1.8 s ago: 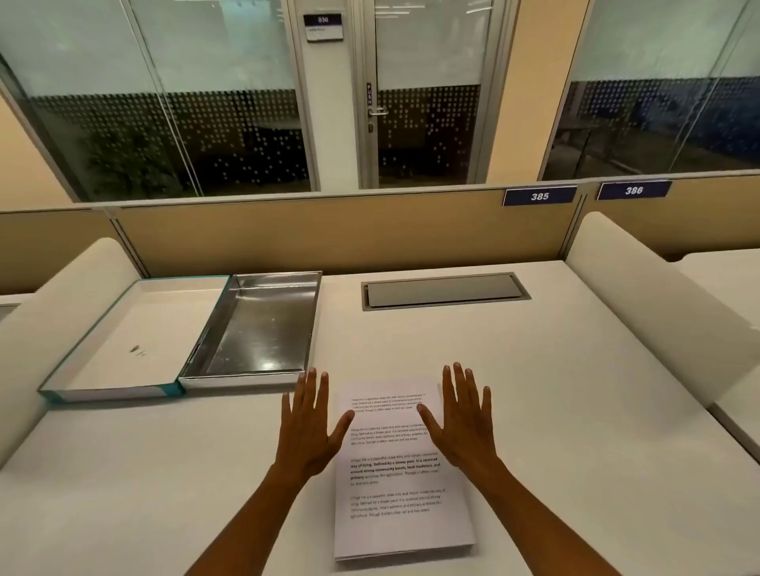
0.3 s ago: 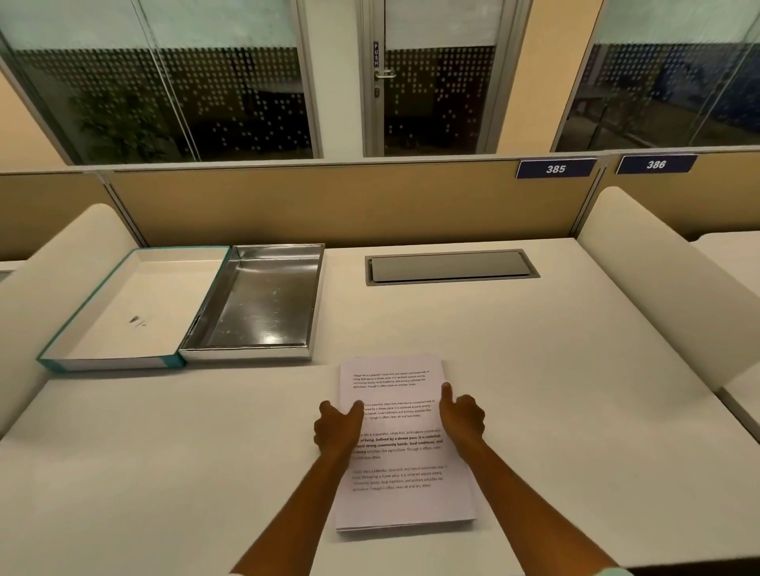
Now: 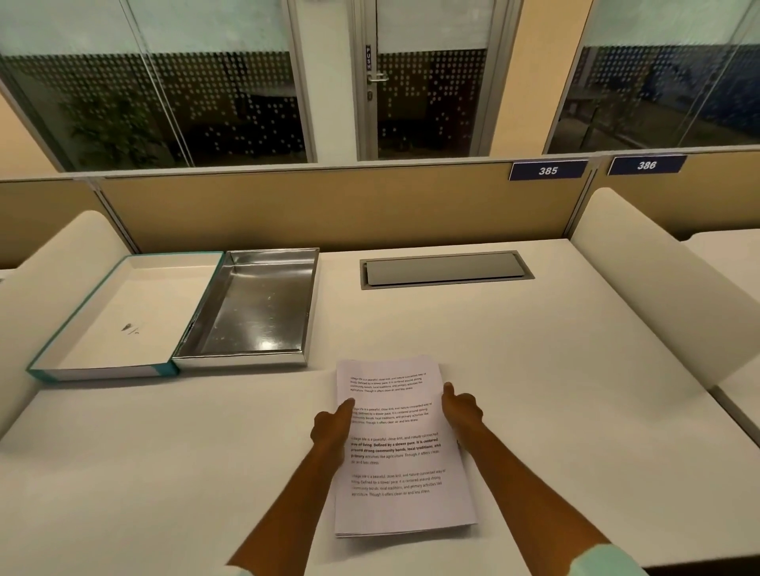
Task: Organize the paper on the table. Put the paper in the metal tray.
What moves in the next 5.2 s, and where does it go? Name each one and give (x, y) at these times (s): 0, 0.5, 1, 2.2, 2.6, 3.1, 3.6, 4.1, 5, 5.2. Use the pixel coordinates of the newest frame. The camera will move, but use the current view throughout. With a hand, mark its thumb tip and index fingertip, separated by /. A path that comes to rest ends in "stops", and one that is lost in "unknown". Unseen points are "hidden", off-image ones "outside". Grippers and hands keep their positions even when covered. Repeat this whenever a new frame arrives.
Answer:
stack of printed paper: (395, 437) (398, 437) (395, 434) (400, 382) (403, 388) (405, 392) (404, 384) (401, 374) (287, 338) (266, 325)
left hand: (354, 402)/(344, 419) (358, 412)/(355, 416) (349, 417)/(346, 420) (332, 323)/(358, 327) (338, 310)/(350, 329) (332, 319)/(359, 335) (353, 403)/(350, 380) (343, 393)/(344, 374) (239, 350)/(239, 344) (219, 334)/(220, 332)
right hand: (447, 385)/(455, 407) (436, 390)/(437, 409) (433, 406)/(439, 411) (471, 329)/(460, 326) (471, 306)/(458, 320) (477, 314)/(455, 328) (454, 391)/(455, 367) (457, 379)/(455, 364) (336, 331)/(336, 320) (313, 321)/(315, 314)

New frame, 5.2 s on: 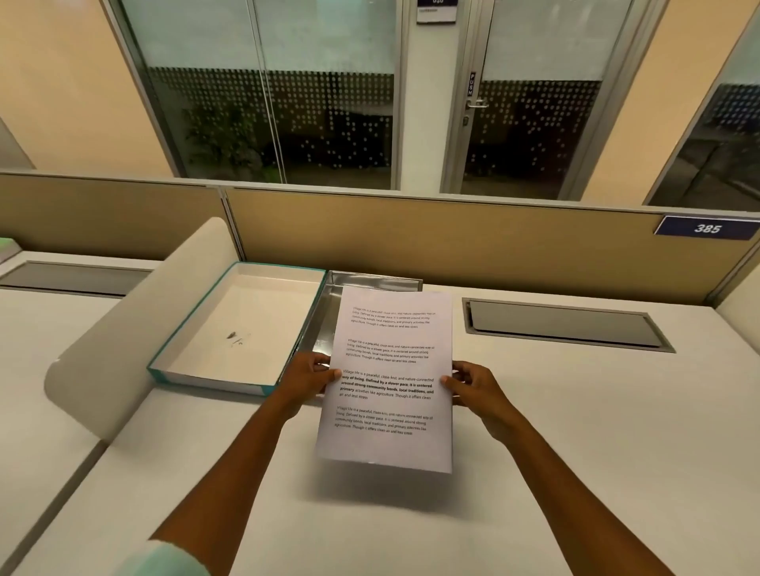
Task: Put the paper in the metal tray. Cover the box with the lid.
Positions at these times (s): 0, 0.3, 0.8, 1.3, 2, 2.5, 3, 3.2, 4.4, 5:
stack of printed paper: (391, 372) (370, 346) (361, 328) (362, 334) (365, 335) (361, 332) (361, 334) (361, 334) (361, 334) hidden
teal and white box lid: (246, 324) (246, 324) (246, 324) (246, 324) (246, 324) (246, 324) (246, 324) (243, 326) (257, 290) (349, 316)
left hand: (342, 373)/(339, 369) (325, 340)/(325, 341) (323, 314)/(320, 320) (327, 320)/(322, 323) (333, 332)/(330, 324) (331, 322)/(327, 315) (224, 356)/(220, 358) (227, 374)/(204, 389) (254, 355)/(233, 333) (306, 384)/(314, 348)
right hand: (442, 376)/(440, 366) (415, 347)/(413, 342) (397, 325)/(398, 325) (394, 328)/(401, 330) (390, 340)/(396, 338) (387, 326)/(406, 317) (428, 357)/(434, 352) (418, 365)/(423, 362) (410, 380)/(407, 381) (409, 377)/(404, 377)

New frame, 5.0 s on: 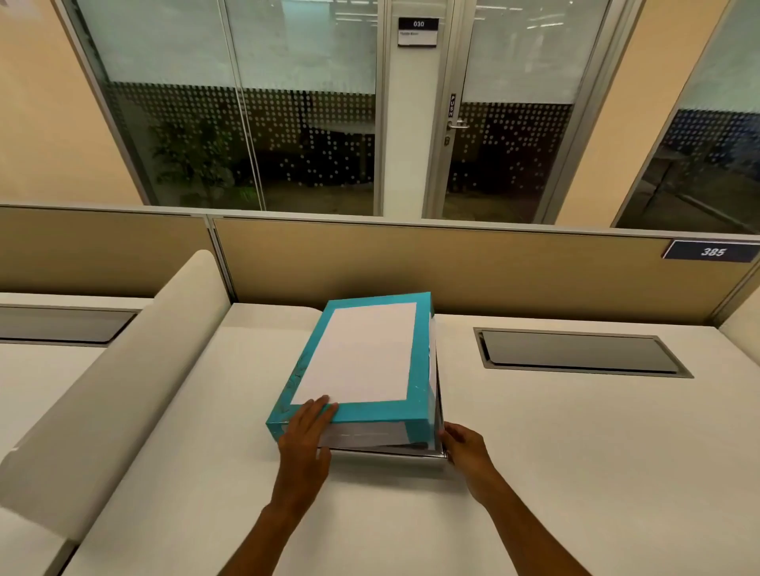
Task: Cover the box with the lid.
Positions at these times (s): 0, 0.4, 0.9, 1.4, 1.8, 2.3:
teal and white box lid: (361, 357) (375, 366) (374, 368) (376, 373) (379, 378) (380, 383)
left hand: (326, 449)/(333, 405) (348, 478)/(360, 422) (310, 422)/(297, 407) (335, 402)/(317, 376) (355, 385)/(341, 358) (364, 371)/(347, 345)
right hand: (440, 429)/(433, 428) (452, 400)/(436, 412) (439, 410)/(439, 415) (418, 400)/(437, 373) (397, 384)/(416, 358) (387, 375)/(409, 350)

